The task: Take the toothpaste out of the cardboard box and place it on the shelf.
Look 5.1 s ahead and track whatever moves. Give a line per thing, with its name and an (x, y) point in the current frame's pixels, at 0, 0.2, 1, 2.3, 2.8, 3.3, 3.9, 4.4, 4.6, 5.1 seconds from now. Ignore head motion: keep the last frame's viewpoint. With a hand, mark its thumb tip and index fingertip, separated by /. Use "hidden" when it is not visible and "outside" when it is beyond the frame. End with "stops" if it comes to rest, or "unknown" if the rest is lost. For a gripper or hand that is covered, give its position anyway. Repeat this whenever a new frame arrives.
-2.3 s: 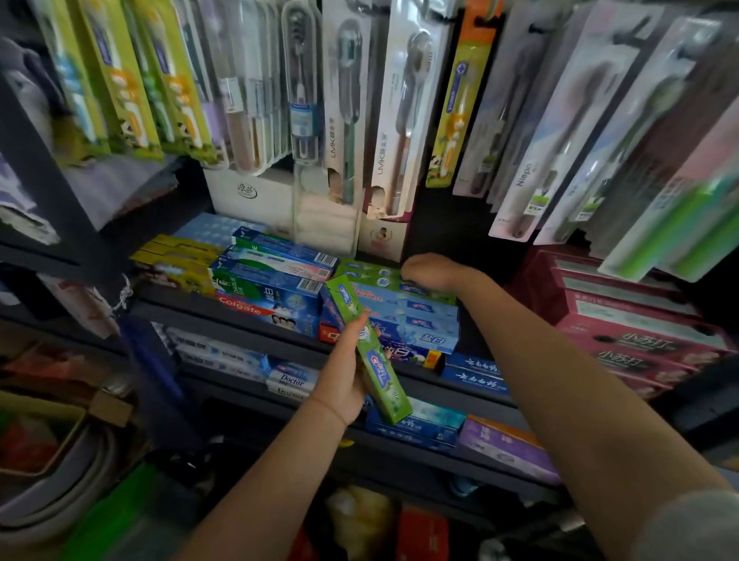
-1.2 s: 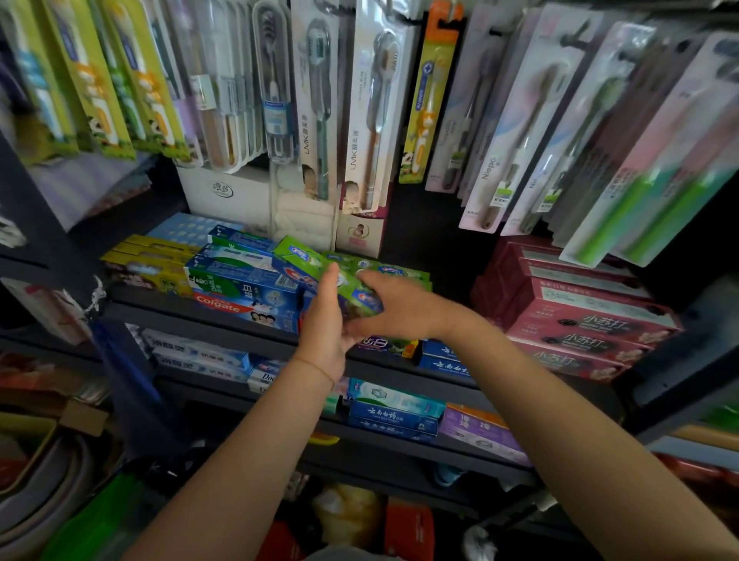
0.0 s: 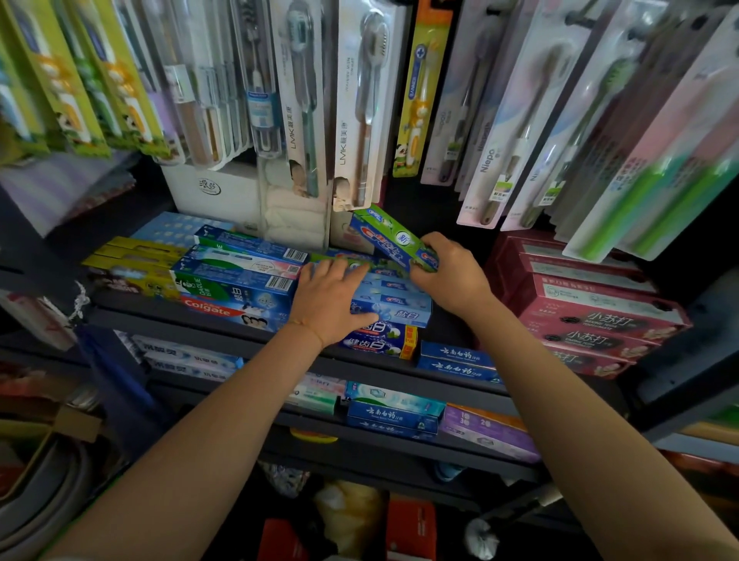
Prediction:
green Crest toothpaste box: (395, 241) (392, 239) (387, 254) (374, 257) stops
left hand: (377, 311)/(364, 261) (381, 313)/(367, 264) (372, 316)/(376, 271) (373, 347)/(375, 276) (380, 334)/(378, 269) (419, 331)/(404, 286) outside outside outside outside
right hand: (410, 267)/(420, 245) (408, 264)/(416, 243) (397, 273)/(406, 259) (401, 274)/(401, 253) (416, 269)/(426, 275) (447, 299)/(446, 292) outside outside outside outside

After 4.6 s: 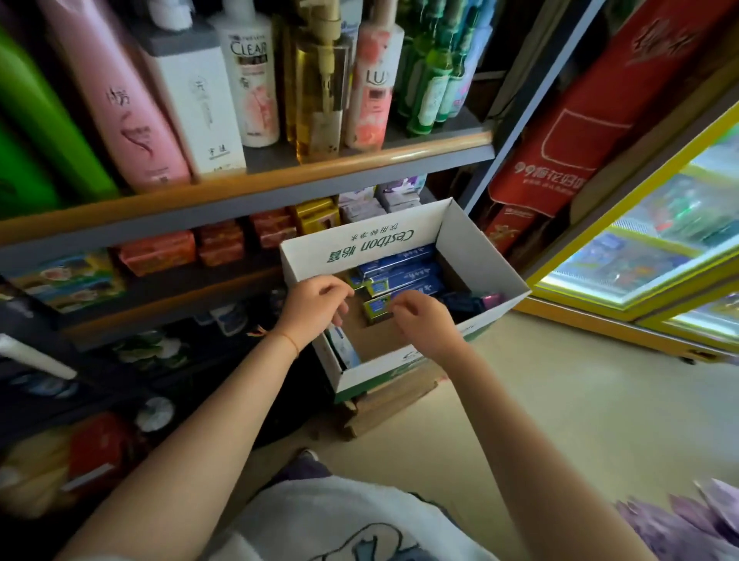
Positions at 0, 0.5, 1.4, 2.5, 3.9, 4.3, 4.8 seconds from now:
green Crest toothpaste box: hidden hidden (480, 308) (418, 316) outside outside hidden
green and blue Darlie toothpaste box with pink label: (471, 302) (493, 293) (418, 259) (380, 287) outside hidden hidden
left hand: (341, 291)/(352, 301) (391, 270)/(397, 276) (404, 248)/(388, 247) (364, 270)/(357, 282) outside outside outside
right hand: (397, 307)/(386, 308) (465, 303)/(464, 296) (423, 221)/(422, 236) (417, 323)/(409, 317) outside outside unknown

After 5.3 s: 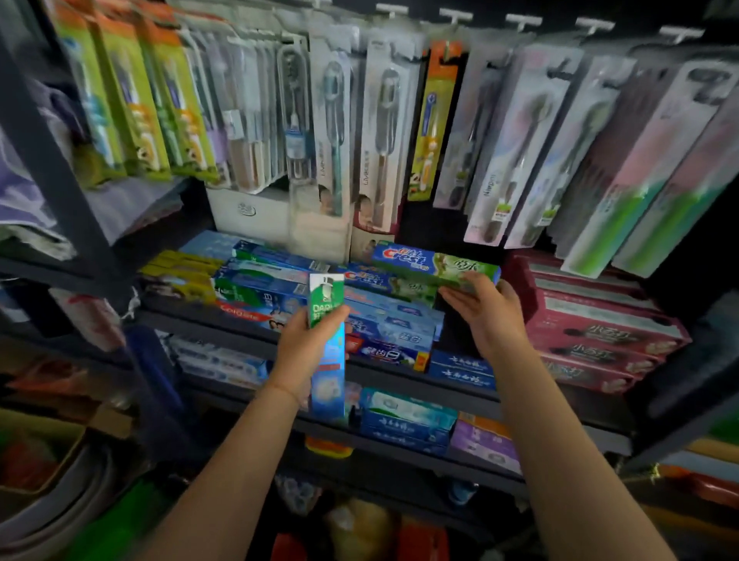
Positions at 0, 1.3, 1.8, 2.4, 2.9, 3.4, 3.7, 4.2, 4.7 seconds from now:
green Crest toothpaste box: (435, 265) (385, 282) (385, 282) (385, 282) (385, 282) (385, 282) (385, 282) (385, 282) hidden
green and blue Darlie toothpaste box with pink label: (327, 345) (280, 288) (290, 228) (291, 227) (283, 243) (283, 244) (279, 246) (306, 262) hidden
left hand: (344, 310)/(342, 311) (257, 261)/(304, 263) (275, 273)/(267, 250) (301, 273)/(288, 250) (302, 273)/(287, 251) (301, 273)/(288, 247) (301, 272)/(289, 248) (402, 331)/(398, 341) outside
right hand: (465, 273)/(472, 277) (296, 307)/(308, 301) (320, 251)/(330, 229) (316, 247)/(327, 229) (318, 262)/(306, 244) (315, 249)/(306, 250) (311, 253)/(311, 246) (443, 327)/(427, 324) outside

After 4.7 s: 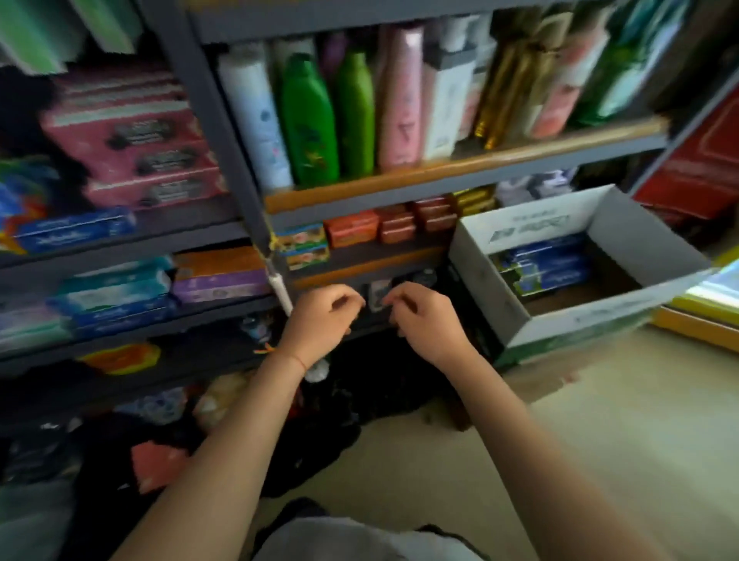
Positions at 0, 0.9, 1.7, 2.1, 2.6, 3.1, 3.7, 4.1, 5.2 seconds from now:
green and blue Darlie toothpaste box: hidden (524, 282) (498, 310) (528, 273) (546, 228) (488, 283) (484, 287) (483, 288) (521, 231)
light blue Crest toothpaste box: hidden hidden (586, 243) (586, 243) (586, 243) (586, 243) (586, 243) (569, 244) (690, 171)
left hand: (359, 293)/(367, 304) (519, 224)/(522, 230) (498, 277)/(479, 261) (510, 275)/(494, 247) (563, 239)/(538, 233) (510, 281)/(481, 283) (505, 286)/(478, 291) (504, 286)/(477, 292) (531, 213)/(519, 223)
right hand: (396, 301)/(385, 305) (527, 234)/(523, 239) (516, 319)/(497, 319) (545, 275)/(520, 259) (560, 183)/(544, 203) (514, 323)/(491, 324) (518, 322)/(489, 328) (519, 317)/(494, 330) (555, 202)/(560, 208)

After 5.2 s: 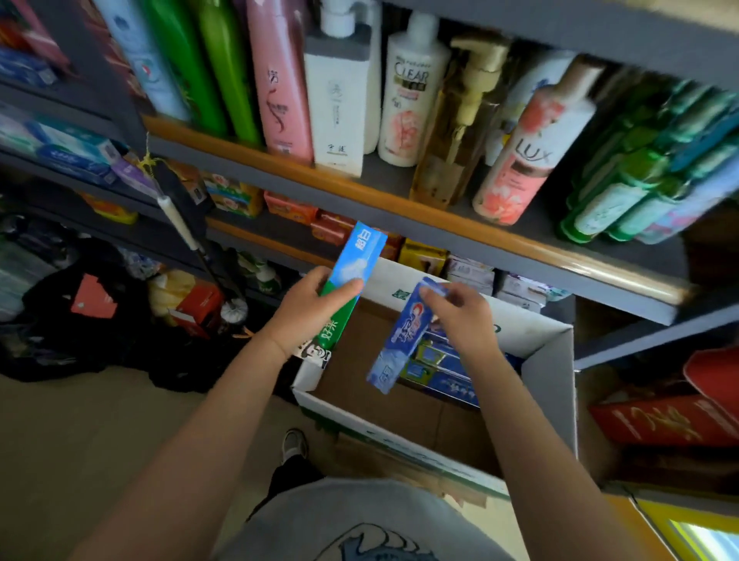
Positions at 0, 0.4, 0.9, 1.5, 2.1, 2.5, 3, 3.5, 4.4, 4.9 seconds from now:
green and blue Darlie toothpaste box: (341, 291) (423, 330) (380, 324) outside outside outside outside outside outside outside
light blue Crest toothpaste box: (405, 335) (486, 359) (445, 353) outside outside outside outside outside outside outside
left hand: (358, 279)/(350, 282) (448, 324)/(448, 308) (419, 332)/(392, 297) outside/(32, 324) outside outside outside outside outside outside
right hand: (423, 288)/(430, 299) (473, 250)/(471, 276) (417, 311)/(410, 324) (45, 321)/(51, 342) outside outside outside outside outside outside

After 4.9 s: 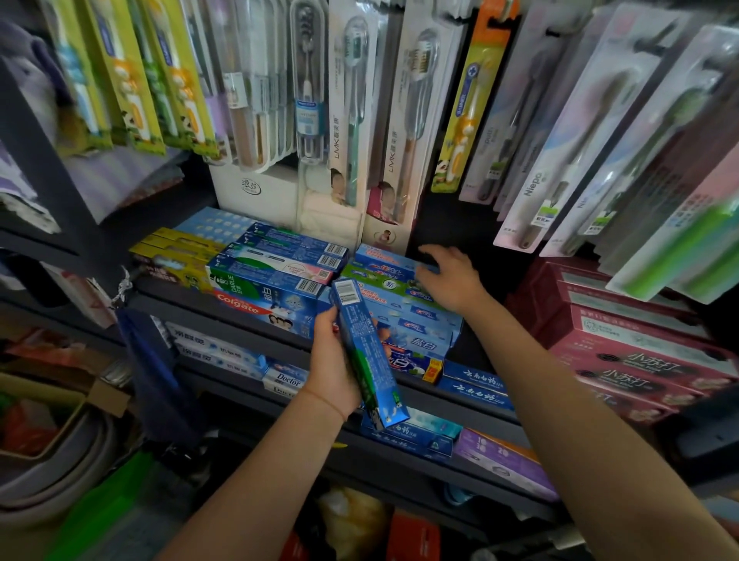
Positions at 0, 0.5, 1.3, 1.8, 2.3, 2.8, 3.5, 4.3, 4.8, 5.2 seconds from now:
green and blue Darlie toothpaste box: (368, 353) (380, 315) (312, 212) (296, 213) (294, 221) (289, 234) (298, 241) (298, 241) hidden hidden
light blue Crest toothpaste box: (395, 265) (425, 273) (425, 273) (425, 273) (425, 273) (425, 273) (425, 273) (425, 273) (425, 273) hidden
left hand: (343, 304)/(374, 321) (361, 287)/(369, 286) (308, 261)/(296, 235) (318, 263)/(310, 235) (318, 264)/(309, 234) (317, 263)/(309, 233) (317, 265)/(309, 237) (435, 379)/(417, 397) outside outside
right hand: (418, 268)/(420, 251) (383, 310)/(383, 299) (326, 232)/(336, 222) (325, 226)/(323, 205) (330, 237)/(316, 226) (311, 228)/(310, 245) (343, 229)/(343, 246) (478, 404)/(461, 402) outside outside

